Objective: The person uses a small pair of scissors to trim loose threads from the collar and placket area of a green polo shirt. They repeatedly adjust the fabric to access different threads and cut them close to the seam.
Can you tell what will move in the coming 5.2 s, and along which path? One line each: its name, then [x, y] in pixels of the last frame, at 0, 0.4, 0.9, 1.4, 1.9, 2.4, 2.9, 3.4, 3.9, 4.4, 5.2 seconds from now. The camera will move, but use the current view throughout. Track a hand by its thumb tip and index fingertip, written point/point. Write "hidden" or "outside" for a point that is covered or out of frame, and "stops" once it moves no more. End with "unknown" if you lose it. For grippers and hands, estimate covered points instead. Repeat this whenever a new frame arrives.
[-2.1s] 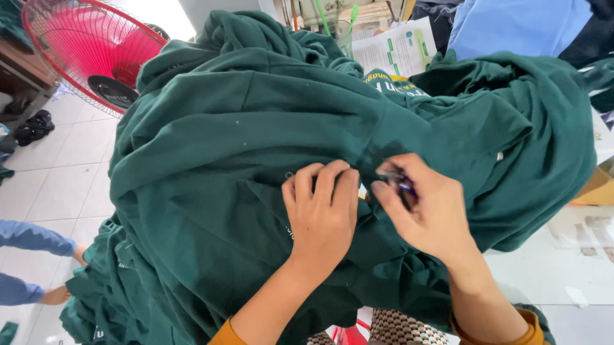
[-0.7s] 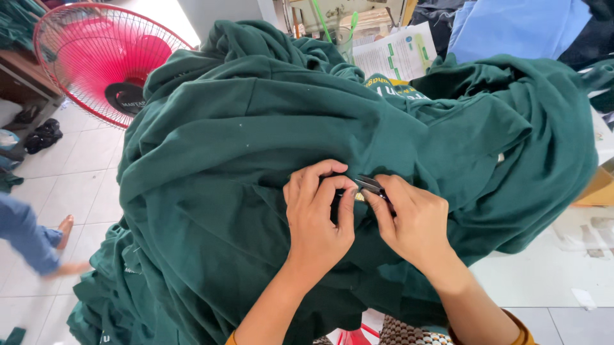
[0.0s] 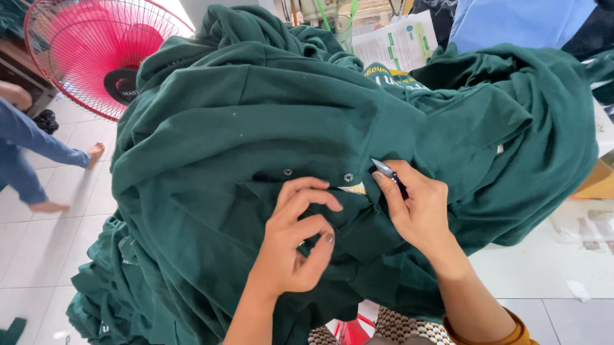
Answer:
small blue-handled thread snips: [390, 174] [389, 173] [388, 177] [369, 186] [369, 189] [370, 192] [375, 189] [366, 188] [357, 187] [352, 183] [392, 177]
left hand: [332, 225]/[330, 240] [340, 177]/[338, 178] [347, 178]/[348, 181] [344, 178]/[345, 179] [343, 183]/[346, 181] [337, 184]/[344, 183] [341, 179]/[338, 181] [338, 178]/[330, 180] [335, 180]/[333, 181] [335, 183]/[335, 183] [344, 185]/[350, 181]
right hand: [381, 173]/[379, 171] [379, 172]/[377, 171] [376, 178]/[379, 174] [366, 191]/[372, 184] [361, 193]/[368, 184] [361, 191]/[362, 186] [370, 189]/[370, 186] [363, 193]/[370, 185] [359, 194]/[368, 185] [355, 191]/[362, 182] [379, 181]/[377, 184]

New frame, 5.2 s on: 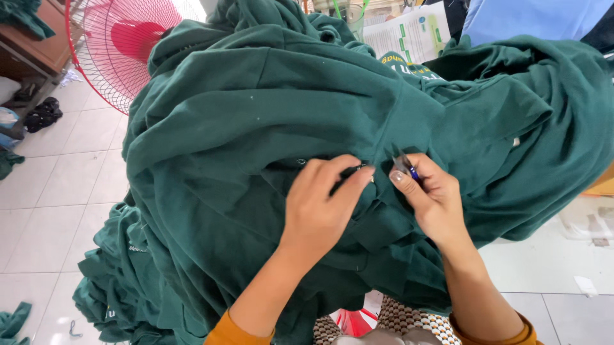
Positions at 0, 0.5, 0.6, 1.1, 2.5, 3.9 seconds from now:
small blue-handled thread snips: [408, 168] [393, 182] [388, 181] [372, 176] [388, 168] [386, 213]
dark green polo shirt: [296, 165] [295, 164] [294, 165] [294, 164] [283, 174] [285, 174]
left hand: [362, 172]/[368, 169] [354, 167]/[360, 166] [351, 168]/[358, 167] [353, 170]/[357, 169] [251, 184]/[232, 168] [344, 197]/[346, 197]
right hand: [395, 171]/[392, 175] [380, 185]/[383, 182] [377, 187]/[380, 180] [369, 180]/[377, 176] [366, 161]/[397, 189] [372, 199]/[372, 190]

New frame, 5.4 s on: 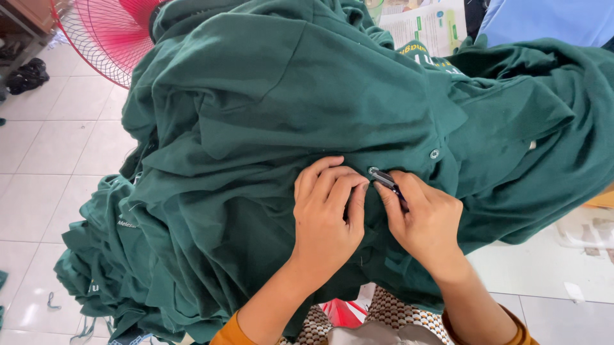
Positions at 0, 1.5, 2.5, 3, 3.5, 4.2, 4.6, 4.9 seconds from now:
small blue-handled thread snips: [387, 182] [381, 176] [387, 190] [411, 187] [404, 225] [422, 262] [461, 210] [469, 180]
left hand: [361, 181]/[366, 182] [364, 176]/[365, 175] [362, 187]/[366, 192] [357, 214]/[357, 221] [371, 297]/[369, 306] [338, 213]/[352, 192] [340, 170]/[333, 176] [339, 191]/[305, 171]
right hand: [382, 185]/[390, 179] [381, 184]/[390, 173] [383, 192]/[389, 184] [399, 188]/[401, 190] [378, 216]/[387, 217] [402, 246]/[393, 235] [428, 212]/[445, 209] [438, 182]/[450, 177]

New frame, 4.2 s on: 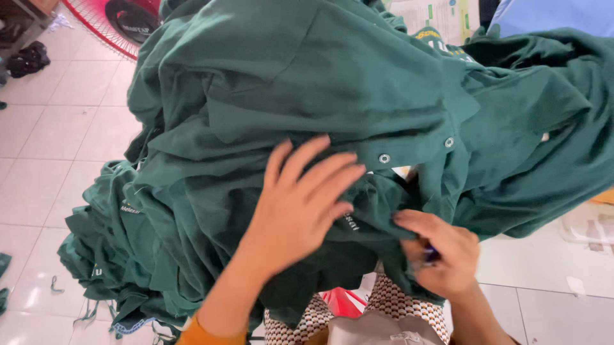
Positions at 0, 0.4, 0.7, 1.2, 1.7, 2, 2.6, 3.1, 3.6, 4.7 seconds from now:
small blue-handled thread snips: [429, 253] [470, 201] [480, 171] [483, 139] [495, 150] [492, 155] [468, 215] [449, 254] [411, 281] [476, 156]
left hand: [348, 201]/[362, 180] [351, 157]/[343, 164] [348, 179]/[315, 158] [348, 182]/[322, 151] [312, 151]/[331, 142] [308, 145]/[327, 137] [313, 150]/[313, 157] [250, 183]/[264, 194] [348, 200]/[353, 200] [310, 175]/[311, 172]
right hand: [409, 236]/[400, 225] [436, 203]/[454, 201] [448, 173]/[460, 168] [455, 138]/[456, 136] [467, 145]/[471, 143] [465, 148]/[469, 146] [423, 211]/[443, 201] [410, 235]/[430, 233] [430, 251]/[406, 254] [465, 131]/[446, 130]

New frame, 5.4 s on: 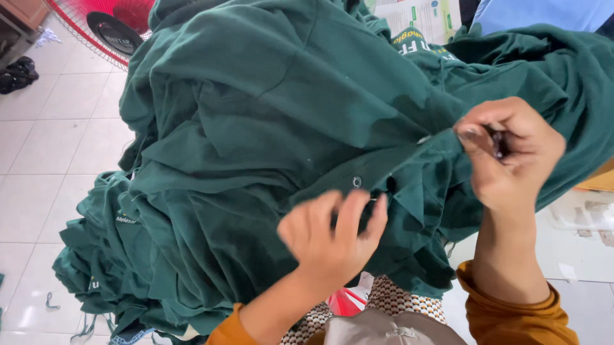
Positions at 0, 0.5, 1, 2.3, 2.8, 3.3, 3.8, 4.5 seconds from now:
small blue-handled thread snips: [497, 142] [578, 167] [467, 176] [455, 148] [448, 161] [420, 153] [414, 155] [440, 155]
dark green polo shirt: [293, 153] [316, 188] [299, 186] [302, 178] [304, 172] [301, 174] [302, 174] [294, 181]
left hand: [373, 193]/[355, 189] [310, 230]/[327, 219] [313, 207]/[285, 140] [387, 109]/[399, 130] [391, 119]/[393, 135] [392, 126]/[390, 139] [390, 125]/[386, 141] [393, 150]/[391, 146]
right hand: [467, 119]/[472, 128] [514, 146]/[521, 153] [440, 160]/[441, 171] [427, 132]/[433, 144] [428, 156]/[440, 150] [405, 155]/[414, 150] [408, 151]/[414, 152] [424, 155]/[425, 155]

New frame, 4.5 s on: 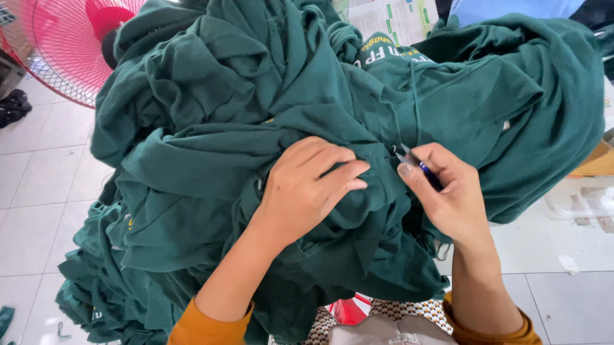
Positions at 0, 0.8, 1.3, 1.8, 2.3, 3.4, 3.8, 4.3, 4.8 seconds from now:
small blue-handled thread snips: [418, 166] [410, 194] [403, 187] [386, 190] [415, 178] [414, 185] [399, 190] [387, 185] [397, 185]
left hand: [364, 170]/[361, 167] [357, 168]/[357, 173] [356, 170]/[355, 177] [362, 176]/[360, 180] [372, 175]/[368, 172] [359, 170]/[367, 171] [360, 175]/[364, 175] [360, 178]/[365, 178] [356, 181]/[361, 187]
right hand: [402, 167]/[404, 167] [388, 196]/[398, 188] [393, 182]/[392, 191] [378, 193]/[385, 195] [386, 183]/[385, 167] [385, 178]/[389, 174] [387, 189]/[394, 181] [382, 191]/[391, 180] [386, 187]/[392, 180]

